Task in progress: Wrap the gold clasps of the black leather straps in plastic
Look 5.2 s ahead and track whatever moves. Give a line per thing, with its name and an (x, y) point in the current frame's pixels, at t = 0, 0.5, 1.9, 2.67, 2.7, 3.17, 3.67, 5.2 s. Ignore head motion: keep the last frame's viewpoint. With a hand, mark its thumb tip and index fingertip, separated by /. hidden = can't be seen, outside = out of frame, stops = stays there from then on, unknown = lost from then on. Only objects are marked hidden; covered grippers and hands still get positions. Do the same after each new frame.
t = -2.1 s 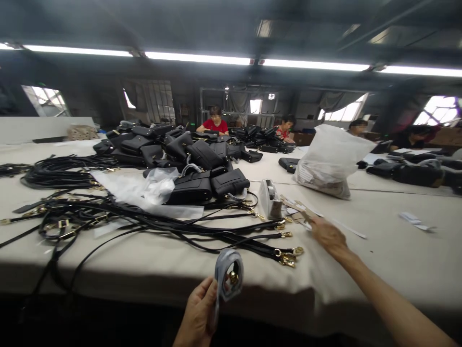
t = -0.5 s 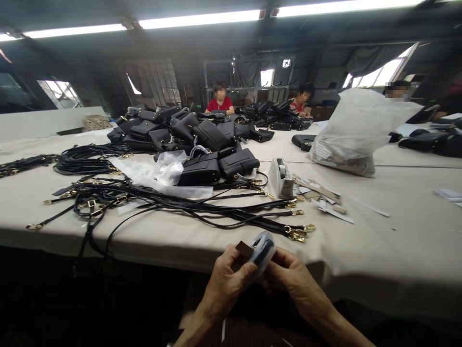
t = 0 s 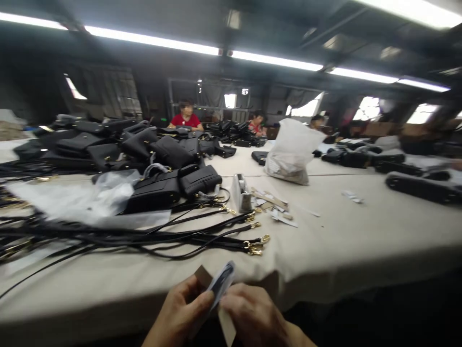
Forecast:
coiled black strap in plastic wrap: (222, 283) (230, 273) (201, 256) (204, 278) (208, 280) (208, 270) (202, 266) (186, 269)
brown and white paper strip: (218, 305) hidden hidden hidden hidden (198, 267) (191, 265) (188, 265)
left hand: (218, 292)/(223, 282) (231, 293)/(239, 294) (203, 274)/(205, 259) (206, 265)/(206, 258) (205, 266)/(207, 258) (194, 267)/(194, 266) (189, 262)/(188, 265) (183, 275)/(180, 268)
right hand: (233, 321)/(220, 312) (236, 293)/(238, 290) (211, 262)/(204, 272) (211, 276)/(198, 264) (211, 279)/(198, 264) (247, 192)/(246, 194) (248, 190)/(248, 193) (184, 270)/(195, 275)

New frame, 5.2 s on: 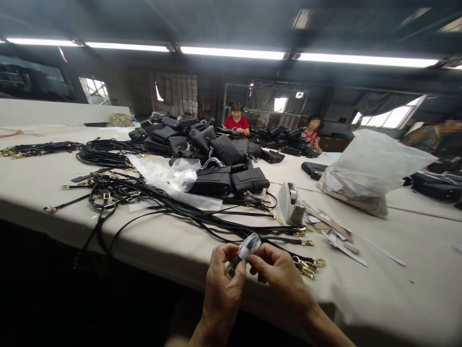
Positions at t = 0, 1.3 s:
coiled black strap in plastic wrap: (244, 254) (267, 145)
left hand: (241, 258)/(237, 251) (213, 231)/(220, 229)
right hand: (246, 254)/(249, 262) (282, 140)/(277, 154)

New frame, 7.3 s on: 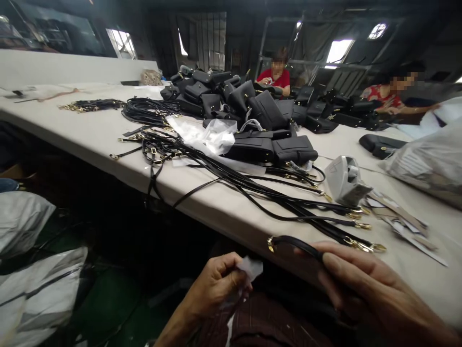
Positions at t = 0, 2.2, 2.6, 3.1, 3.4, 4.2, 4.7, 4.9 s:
black leather strap with gold clasps: (300, 246) (271, 280) (270, 284) (272, 283) (280, 279) (284, 283) (275, 281) (271, 279)
translucent plastic sleeve: (248, 272) (246, 290) (246, 281) (262, 282) (252, 274) (267, 290) (271, 280) (265, 279)
left hand: (252, 270)/(248, 281) (236, 283)/(256, 295) (248, 279)/(252, 288) (265, 269)/(268, 280) (256, 260)/(255, 276) (271, 269)/(266, 280) (273, 275)/(271, 277) (264, 276)/(263, 267)
right hand: (313, 250)/(294, 252) (285, 282)/(276, 301) (286, 293)/(277, 291) (280, 288)/(280, 293) (295, 292)/(291, 292) (304, 284)/(290, 277) unknown

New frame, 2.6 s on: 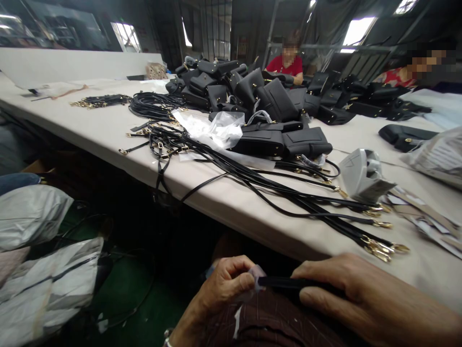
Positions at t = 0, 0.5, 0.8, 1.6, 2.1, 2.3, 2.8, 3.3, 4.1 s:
black leather strap with gold clasps: (282, 282) (282, 281) (291, 278) (294, 281) (285, 279) (281, 277) (279, 274) (289, 279) (292, 282)
translucent plastic sleeve: (256, 278) (272, 280) (261, 271) (277, 287) (282, 277) (274, 276) (273, 273) (269, 277) (276, 280)
left hand: (257, 277)/(261, 284) (275, 266)/(278, 277) (265, 257)/(264, 272) (281, 266)/(276, 276) (283, 273)/(281, 275) (274, 273)/(273, 264) (272, 278)/(268, 288) (268, 280)/(267, 288) (275, 278)/(273, 286)
right hand: (300, 295)/(289, 290) (291, 286)/(290, 290) (308, 292)/(303, 291) (317, 284)/(301, 276) unknown

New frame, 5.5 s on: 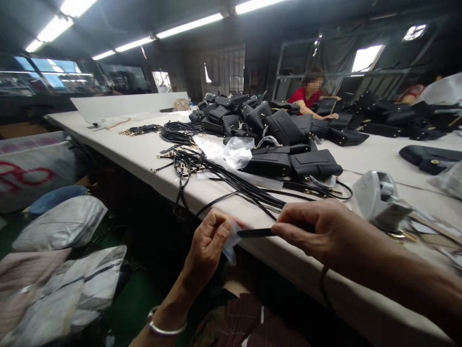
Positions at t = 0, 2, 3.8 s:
black leather strap with gold clasps: (256, 232) (225, 152) hidden
translucent plastic sleeve: (231, 241) (183, 227) hidden
left hand: (231, 221)/(239, 226) (185, 195)/(192, 203) unknown

